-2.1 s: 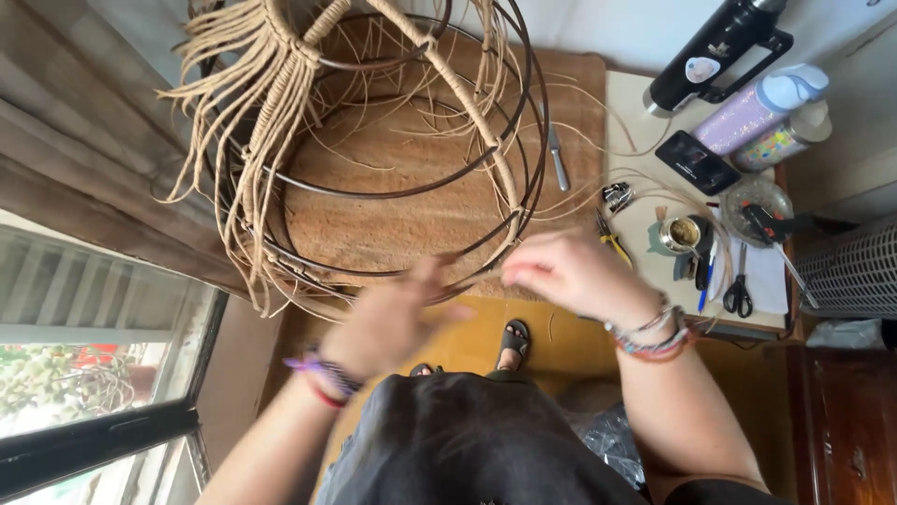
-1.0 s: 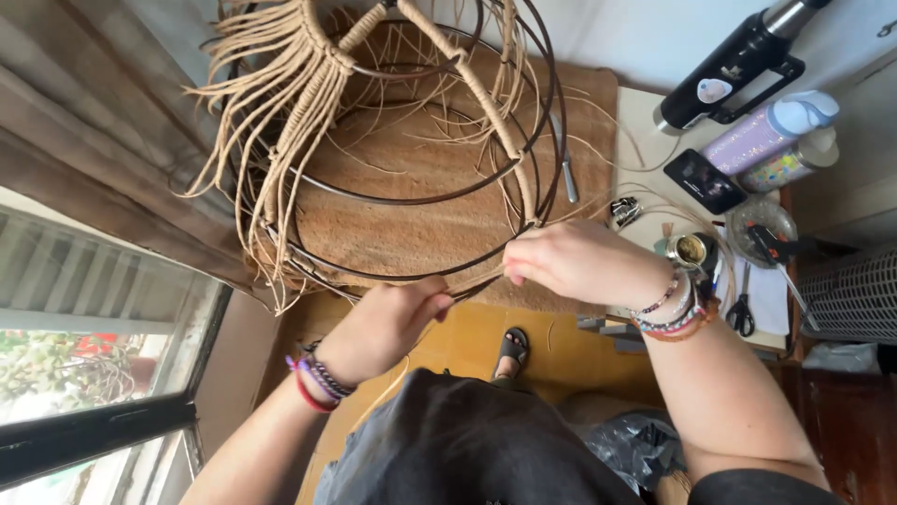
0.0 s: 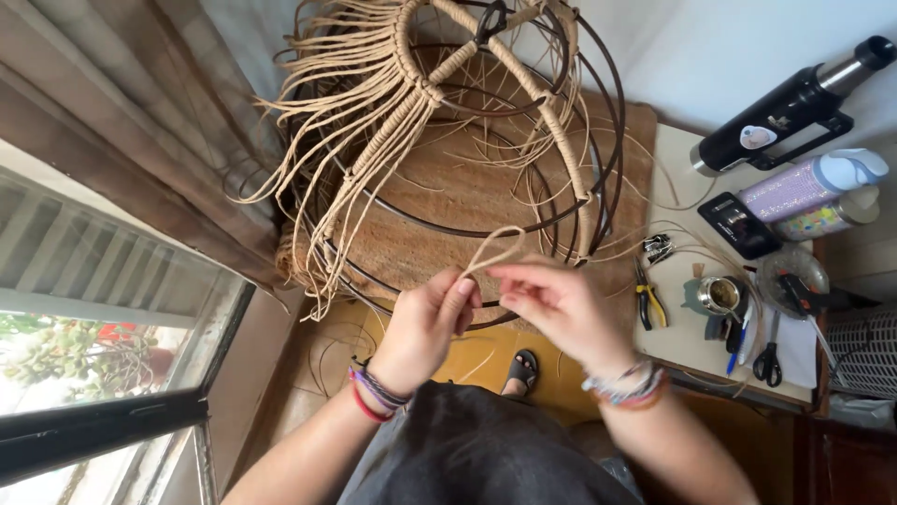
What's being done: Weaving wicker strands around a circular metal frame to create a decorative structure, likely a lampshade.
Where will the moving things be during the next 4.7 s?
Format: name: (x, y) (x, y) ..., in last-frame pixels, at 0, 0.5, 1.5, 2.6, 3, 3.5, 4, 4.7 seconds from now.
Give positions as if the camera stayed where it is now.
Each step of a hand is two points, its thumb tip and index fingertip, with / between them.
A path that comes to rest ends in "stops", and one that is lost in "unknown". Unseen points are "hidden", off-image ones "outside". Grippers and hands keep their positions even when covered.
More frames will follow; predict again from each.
tan wicker strand: (476, 262) (517, 263) (510, 192) (531, 186) (530, 174) (510, 196) (523, 208) (498, 182)
left hand: (471, 283)/(480, 307) (525, 296)/(521, 311) (521, 194)/(540, 195) (468, 157)/(497, 170) (511, 152)/(510, 190) (525, 165)/(518, 185) (494, 157)/(488, 178) (481, 171)/(477, 186)
right hand: (502, 302)/(490, 280) (506, 276)/(495, 275) (522, 255)/(505, 255) (529, 167)/(516, 193) (525, 167)/(520, 199) (498, 186)/(492, 169) (536, 168)/(511, 163) (486, 216)/(503, 229)

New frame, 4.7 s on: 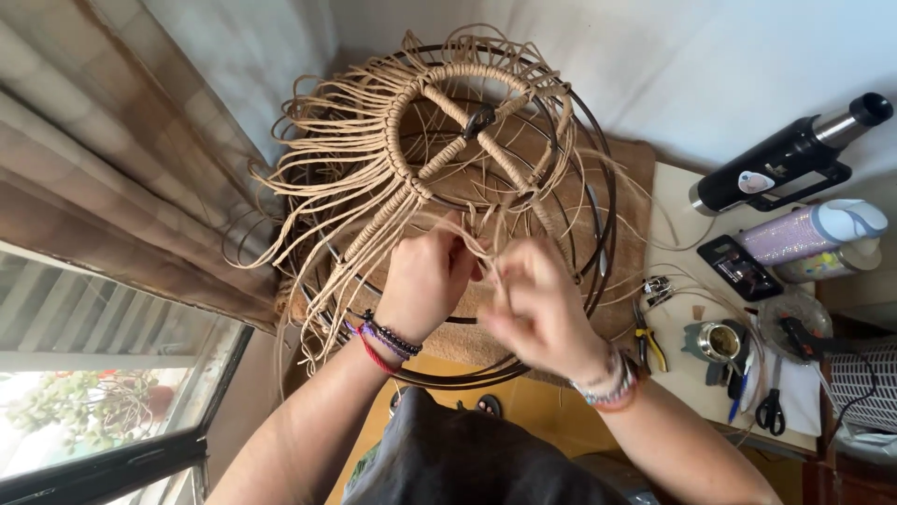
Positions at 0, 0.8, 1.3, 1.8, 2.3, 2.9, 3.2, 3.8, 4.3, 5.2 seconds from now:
tan wicker strand: (488, 264) (489, 267) (480, 261) (497, 272) (468, 300) (441, 276) (433, 275) (423, 256) stops
left hand: (472, 246)/(468, 260) (450, 245)/(457, 251) (475, 240)/(468, 245) (483, 243)/(467, 244) (468, 245)/(479, 251) (438, 296)/(454, 313) (435, 294)/(446, 311) (414, 278)/(431, 301) (403, 280)/(423, 298) (394, 286)/(417, 304)
right hand: (474, 307)/(491, 316) (498, 376)/(479, 337) (483, 274)/(474, 276) (491, 435)/(495, 433) (502, 194)/(489, 188) (489, 184)/(480, 186) (479, 210)/(477, 203) (462, 216)/(469, 206) (454, 206)/(470, 214) (461, 225)/(469, 210)

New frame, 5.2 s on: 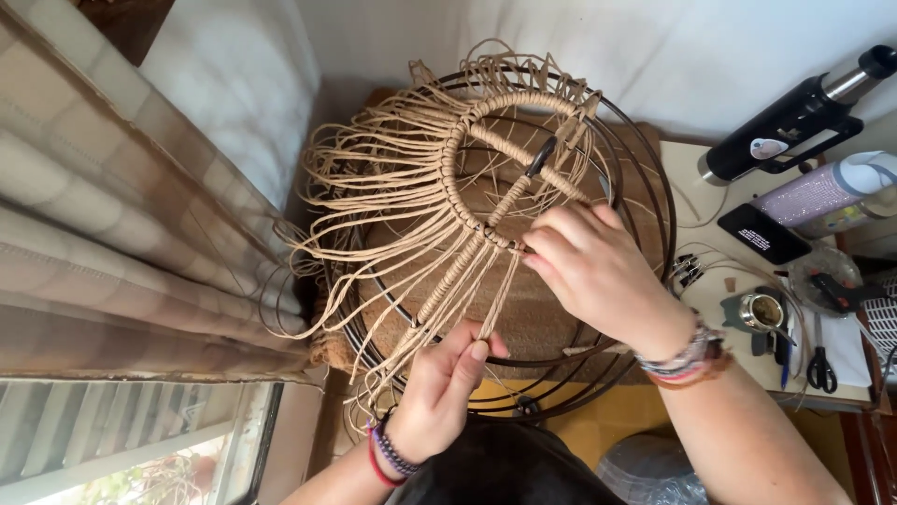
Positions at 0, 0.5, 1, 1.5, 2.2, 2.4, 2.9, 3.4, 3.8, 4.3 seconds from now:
tan wicker strand: (495, 309) (475, 304) (493, 284) (486, 296) (458, 333) (444, 328) (492, 311) hidden hidden hidden
left hand: (481, 347)/(503, 358) (451, 328)/(494, 329) (445, 358)/(482, 291) (447, 369)/(477, 310) (406, 403)/(422, 362) (333, 435)/(391, 374) (563, 395)/(589, 355) (779, 362)/(790, 345) (759, 328)/(769, 314) (634, 273)/(644, 273)
right hand: (525, 263)/(529, 246) (516, 252)/(520, 237) (519, 248)/(521, 252) (501, 249)/(516, 257) (489, 247)/(528, 266) (493, 251)/(491, 247) (545, 374)/(544, 325) (700, 320)/(711, 292) (702, 263)/(691, 250) (769, 275)/(775, 272)

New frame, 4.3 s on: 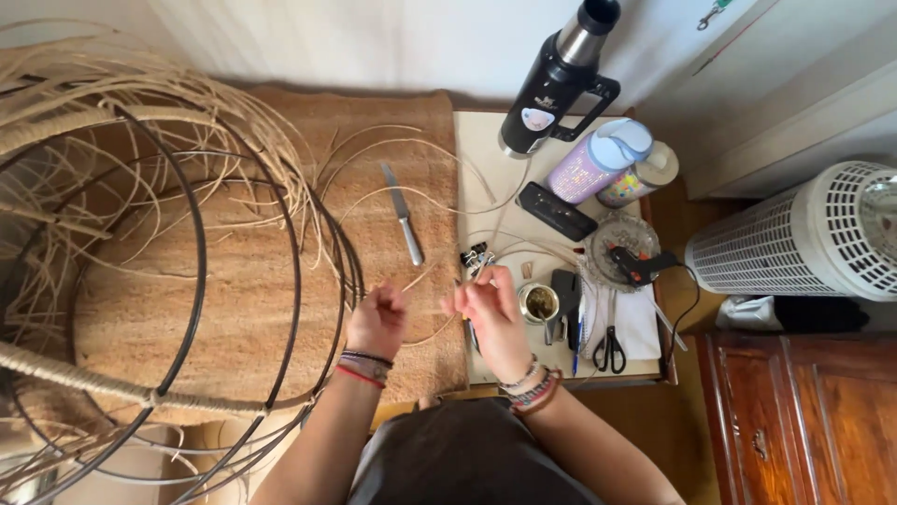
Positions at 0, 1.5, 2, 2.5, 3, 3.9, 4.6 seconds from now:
tan wicker strand: (425, 281) (382, 297) (383, 295) (411, 285) (449, 258) (420, 302) (413, 297)
left hand: (379, 284)/(386, 285) (361, 290)/(386, 308) (360, 326)/(391, 331) (385, 286)/(430, 268) (434, 365)/(435, 360) (348, 290)/(374, 279) (395, 338)/(423, 329)
right hand: (471, 289)/(478, 285) (422, 356)/(430, 324) (453, 285)/(439, 307) (422, 331)/(412, 341) (463, 289)/(437, 316) (426, 353)/(410, 364) (416, 371)/(426, 389)

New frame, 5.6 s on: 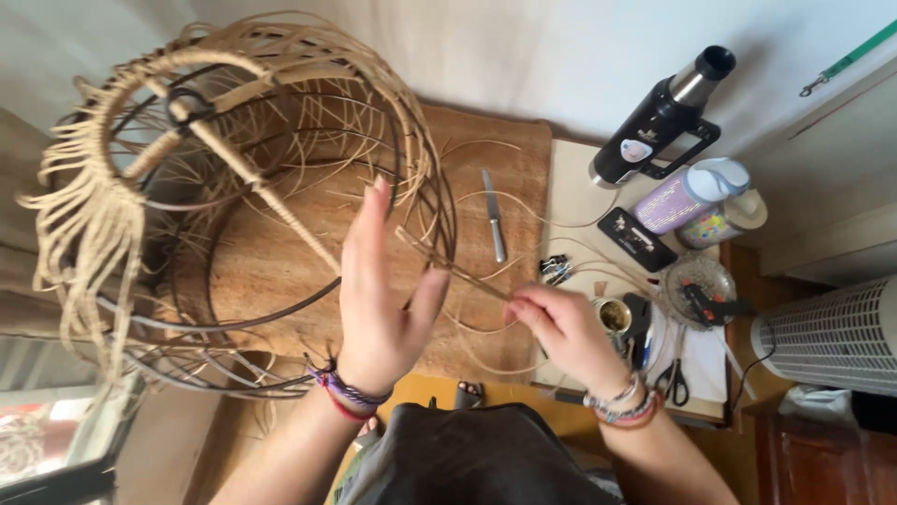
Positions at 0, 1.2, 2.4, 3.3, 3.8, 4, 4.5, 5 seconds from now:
tan wicker strand: (484, 288) (278, 385) (264, 394) (240, 398) (192, 281) (218, 269) (253, 256) (278, 268)
left hand: (438, 259)/(374, 189) (191, 418)/(185, 419) (205, 402)/(217, 392) (159, 444)/(187, 433) (190, 297)/(225, 316) (216, 256)/(245, 260) (227, 228)/(259, 225) (243, 229)/(231, 173)
right hand: (516, 307)/(508, 311) (365, 365)/(378, 378) (316, 374)/(329, 392) (313, 374)/(314, 372) (254, 227)/(237, 177) (247, 316)/(247, 300) (270, 299)/(277, 299) (278, 295)/(278, 332)

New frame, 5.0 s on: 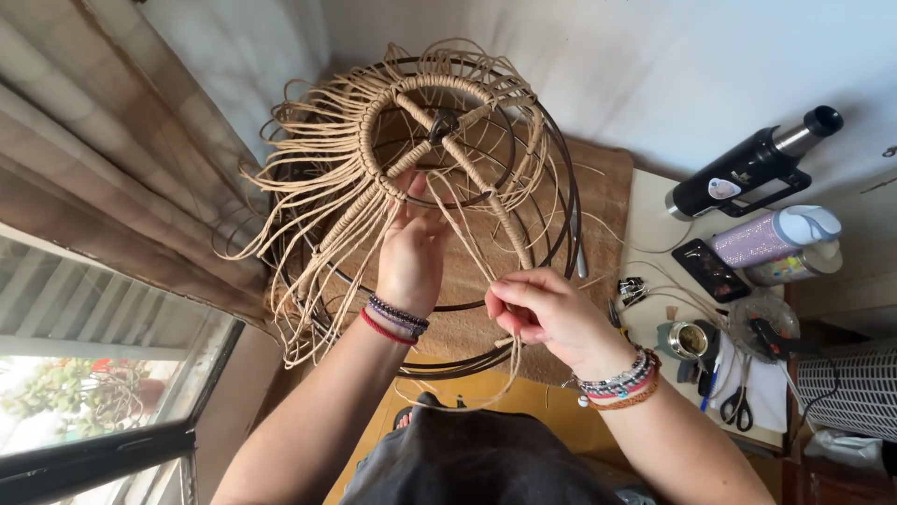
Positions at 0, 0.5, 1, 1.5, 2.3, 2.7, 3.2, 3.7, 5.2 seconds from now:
tan wicker strand: (479, 262) (471, 244) (461, 263) (475, 272) (450, 288) (441, 286) (458, 272) (486, 303) (424, 271)
left hand: (443, 225)/(429, 176) (442, 247)/(453, 275) (479, 236)/(483, 252) (444, 229)/(453, 249) (449, 240)/(444, 257) (449, 252)/(446, 246) (444, 243)/(444, 247) (443, 238)/(458, 248) (413, 293)/(428, 321)
right hand: (492, 285)/(491, 316) (470, 245)/(461, 278) (461, 267)/(462, 298) (473, 237)/(463, 234) (460, 414)/(483, 396) (453, 255)/(445, 310) (452, 283)/(438, 291) (487, 410)/(468, 416) (442, 224)/(434, 208)

